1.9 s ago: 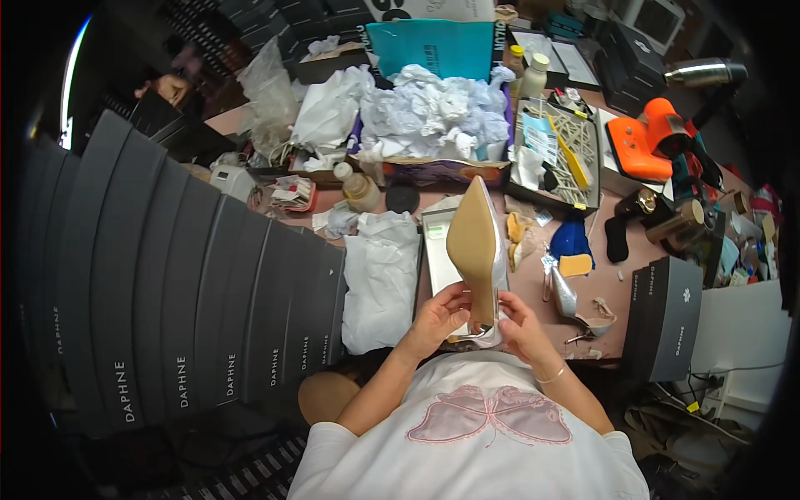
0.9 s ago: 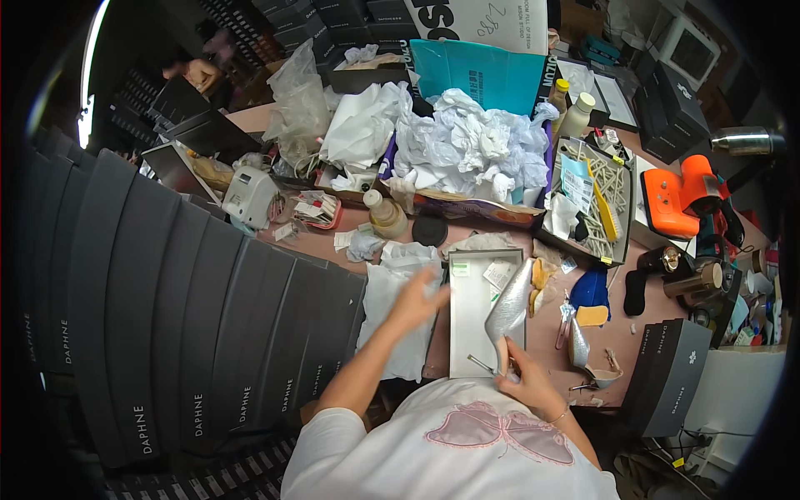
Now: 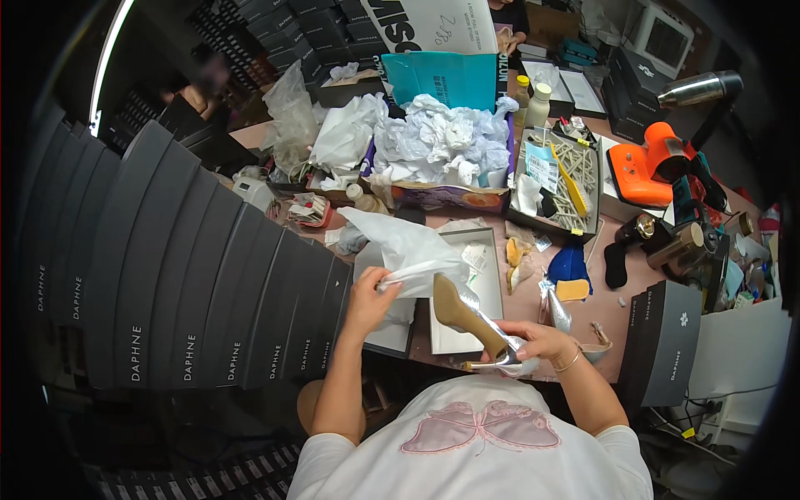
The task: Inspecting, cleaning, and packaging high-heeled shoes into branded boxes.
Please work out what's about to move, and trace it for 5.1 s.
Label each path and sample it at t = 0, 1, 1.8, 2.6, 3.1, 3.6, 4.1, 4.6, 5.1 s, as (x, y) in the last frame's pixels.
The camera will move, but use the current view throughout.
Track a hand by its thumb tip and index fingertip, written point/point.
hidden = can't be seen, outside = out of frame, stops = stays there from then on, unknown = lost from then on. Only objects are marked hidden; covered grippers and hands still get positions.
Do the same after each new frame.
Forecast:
silver high-heeled shoe: (561, 317) (561, 317) (561, 317) (561, 317) (561, 317) (561, 317) (542, 322) (511, 338) (487, 318)
white fabric shoe bag: (408, 250) (442, 309) (511, 319) (529, 287) (456, 338) (464, 330) stops
white fabric shoe bag: (392, 300) (392, 300) (392, 300) (392, 300) (392, 300) (402, 255) (404, 279) (391, 257) (412, 255)
white foam divider sheet: hidden hidden hidden (455, 230) (437, 271) (449, 267) stops
left hand: (395, 279)/(392, 275) (455, 411)/(465, 404) (484, 376)/(483, 330) (437, 260)/(431, 252) (463, 330)/(473, 327) (394, 233)/(392, 240) (360, 290)/(349, 293) (383, 286)/(396, 255) (376, 301)/(385, 289)
right hand: (521, 359)/(479, 329) (455, 320)/(443, 301) (519, 321)/(501, 312) (512, 319)/(509, 307) (457, 326)/(478, 302) (550, 324)/(573, 309) (554, 362)/(574, 335) (568, 372)/(551, 336) (525, 307)/(496, 310)

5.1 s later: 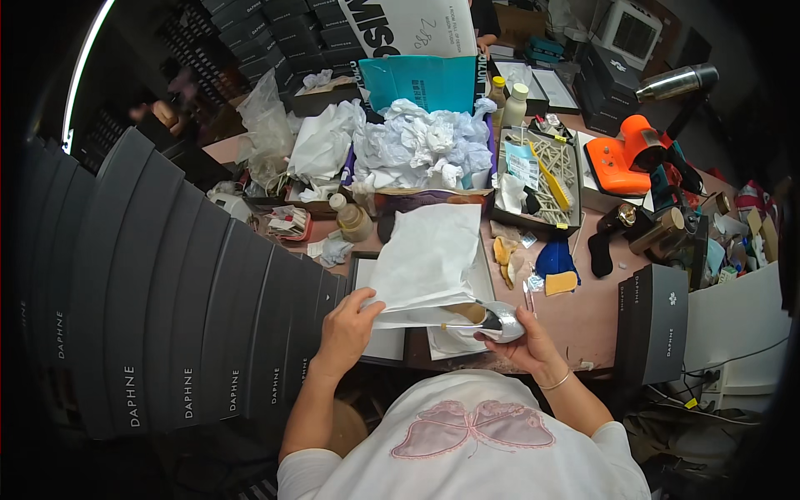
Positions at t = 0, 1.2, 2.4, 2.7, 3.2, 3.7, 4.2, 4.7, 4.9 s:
white fabric shoe bag: (428, 266) (499, 276) (556, 305) (480, 284) (448, 289) hidden hidden hidden hidden
white foam divider sheet: (446, 273) (446, 273) (435, 260) (437, 287) hidden hidden hidden hidden hidden
gray shoebox base with white interior: (456, 325) (456, 325) (456, 325) (456, 325) (456, 325) (456, 325) (471, 299) (670, 321) (668, 322)
gray DAPHNE shoebox lid: (381, 325) (381, 325) (381, 325) (381, 325) (377, 303) (475, 292) (459, 294) (691, 321) (691, 321)
left hand: (371, 314)/(379, 302) (451, 333)/(431, 292) (466, 299)/(481, 295) (463, 325)/(468, 316) (408, 343)/(398, 342) (427, 323)/(410, 304) (422, 305)/(432, 305) (540, 372)/(546, 349) (500, 368)/(502, 338)
right hand: (520, 304)/(491, 310) (461, 331)/(457, 307) (572, 311)/(565, 295) (491, 283)/(486, 277) (454, 305)/(454, 279) (496, 294)/(500, 285) (478, 308)/(490, 285) (703, 335)/(709, 322) (677, 232)/(686, 178)

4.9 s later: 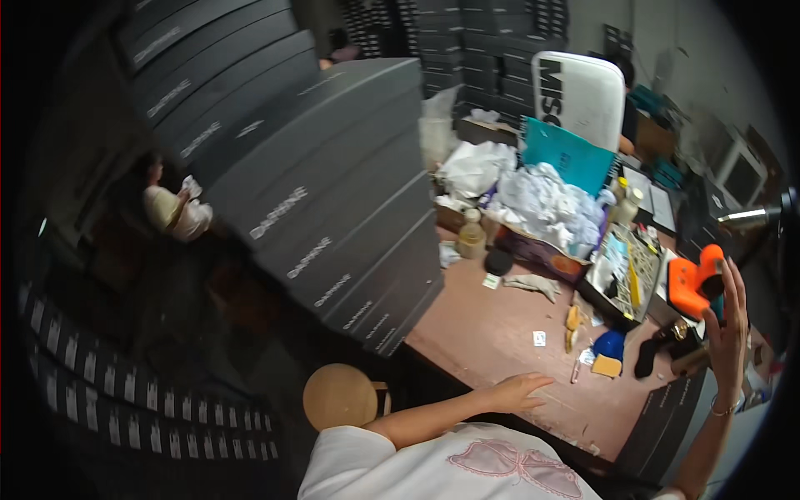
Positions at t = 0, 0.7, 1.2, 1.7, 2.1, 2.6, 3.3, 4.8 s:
gray shoebox base with white interior: (319, 219) (385, 280) (519, 355) (530, 332) stops
gray DAPHNE shoebox lid: (300, 137) (465, 244) (521, 348) (507, 329) (456, 318) stops
pink glitter high-heeled shoe: hidden hidden hidden hidden (498, 358) (512, 317) (512, 327) (512, 304)
white fabric shoe bag: hidden hidden hidden (549, 339) (524, 349) (529, 366) (539, 313) (539, 313)
left hand: (538, 400)/(550, 376) (376, 340)/(415, 316) (489, 349)/(491, 356) (449, 311)/(447, 301) (499, 350)/(503, 332) (510, 311)/(510, 309) (499, 301)/(504, 308) (497, 306)/(505, 318)
right hand: (712, 306)/(725, 263) (523, 344)/(497, 342) (532, 384)/(546, 372) (505, 361)/(510, 361) (511, 384)/(516, 368) (514, 386)/(517, 384) (541, 362)/(548, 339) (487, 377)/(510, 360)

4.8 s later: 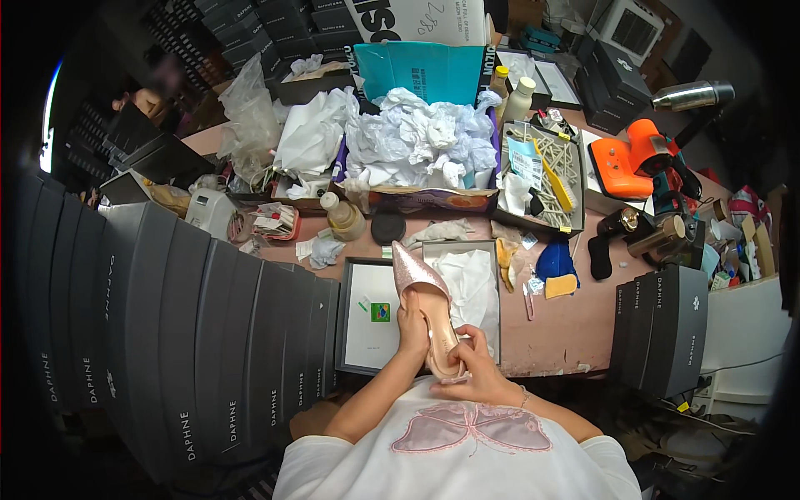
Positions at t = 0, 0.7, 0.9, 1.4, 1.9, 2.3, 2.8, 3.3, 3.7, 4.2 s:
pink glitter high-heeled shoe: (425, 306) (406, 291) (420, 307) (458, 333) (540, 299) stops
pink glitter high-heeled shoe: hidden hidden hidden hidden hidden (470, 289) (479, 294) (466, 268) (401, 262) (488, 301)
white fabric shoe bag: (465, 285) (465, 285) (465, 285) (465, 285) (455, 284) (363, 283) (357, 296) stops
white fabric shoe bag: hidden hidden hidden hidden (463, 332) (458, 311) (470, 321) (463, 314) (449, 301) (462, 356)
crumpled white paper wad: hidden (430, 178) (419, 294) (452, 315) hidden hidden hidden hidden hidden hidden
crumpled white paper wad: hidden hidden hidden hidden hidden hidden hidden (466, 265) (405, 259) (482, 318)
left hand: (410, 291)/(425, 293) (376, 288)/(410, 277) (402, 296)/(422, 290) (463, 333)/(447, 318) (441, 296)/(443, 286) (368, 309)/(366, 297) (421, 294)/(426, 289) (451, 294)/(455, 272) (409, 276)/(397, 259) (453, 328)/(435, 291)
right hand: (437, 392)/(453, 362) (446, 178)/(440, 162) (427, 300)/(423, 280) (464, 317)/(473, 289) (525, 299)/(527, 275) (460, 352)/(454, 335) (494, 332)/(492, 330) (490, 309)/(477, 304) (474, 349)/(478, 336) (492, 305)/(502, 273)

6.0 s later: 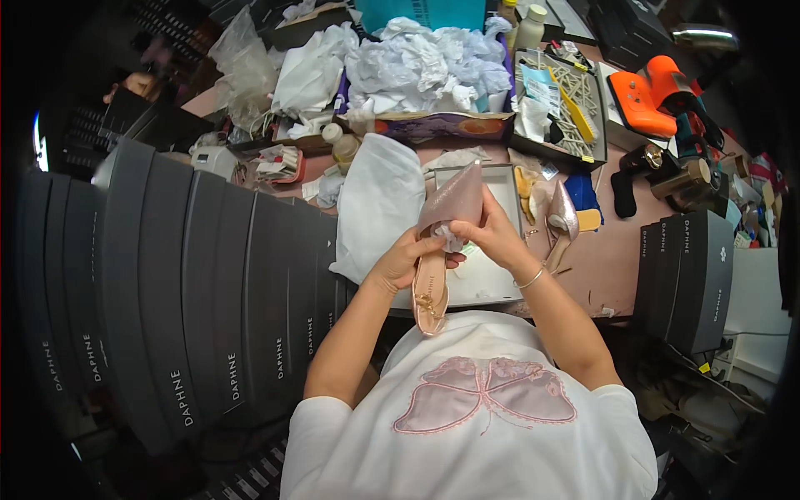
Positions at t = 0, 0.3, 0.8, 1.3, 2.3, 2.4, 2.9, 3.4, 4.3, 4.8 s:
gray shoebox base with white interior: (480, 237) (479, 235) (497, 218) stops
pink glitter high-heeled shoe: (440, 244) (380, 245) (396, 264) (411, 255) (432, 248) (433, 248) (454, 243) (446, 263) (445, 266) (402, 244)
crumpled white paper wad: (449, 234) (379, 232) (396, 250) (411, 241) hidden hidden hidden hidden hidden hidden
crumpled white paper wad: hidden (496, 215) (496, 215) (496, 215) (496, 215) (496, 215) (496, 215) (496, 215) (438, 243) (404, 223)
translucent toe insert: hidden hidden hidden hidden (484, 245) (484, 245) (471, 241) (440, 252) hidden hidden
left hand: (440, 236)/(450, 227) (372, 240)/(384, 234) (386, 257)/(401, 255) (399, 249)/(417, 250) (405, 236)/(437, 240) (407, 236)/(439, 240) (421, 234)/(459, 237) (435, 258)/(450, 255) (434, 259)/(457, 268) (395, 245)/(410, 243)
right hand: (457, 225)/(467, 180) (446, 304)/(444, 288) (450, 294)/(447, 280) (438, 298)/(439, 292) (480, 178)/(484, 148) (495, 223)/(496, 188) (488, 250)/(489, 233) (454, 260)/(452, 245) (444, 262)/(446, 244) (514, 254)/(550, 208)

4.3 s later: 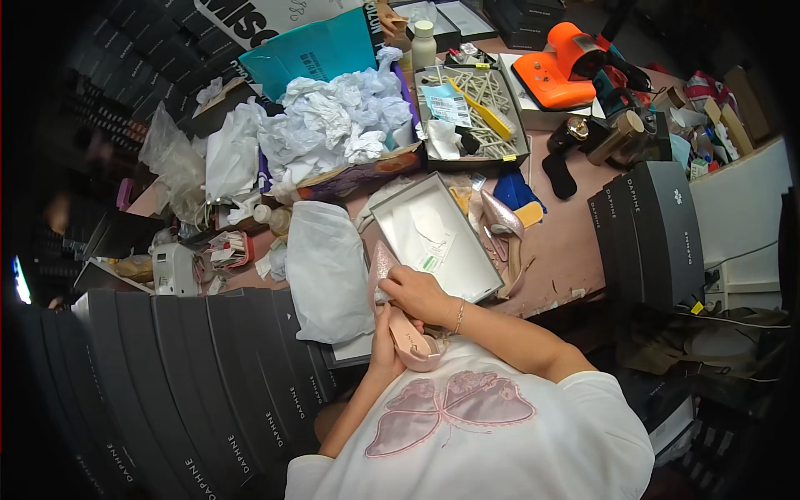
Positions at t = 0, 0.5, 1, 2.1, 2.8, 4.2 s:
pink glitter high-heeled shoe: (506, 237) (506, 237) (461, 260) (396, 295) (407, 310) (405, 301)
pink glitter high-heeled shoe: (398, 310) (354, 300) (344, 308) stops
crumpled white paper wad: hidden hidden (454, 247) hidden hidden (390, 294)
crumpled white paper wad: (384, 291) (350, 280) hidden hidden hidden hidden
left hand: (385, 307)/(410, 307) (348, 303)/(363, 296) (380, 287)/(391, 273) (360, 293)/(406, 284) (366, 303)/(404, 291) (390, 296)/(417, 289)
right hand: (396, 306)/(392, 289) (460, 279)/(482, 224) (480, 283)/(476, 266) (450, 238)/(442, 231) (467, 268)/(461, 262) (402, 297)/(394, 283)

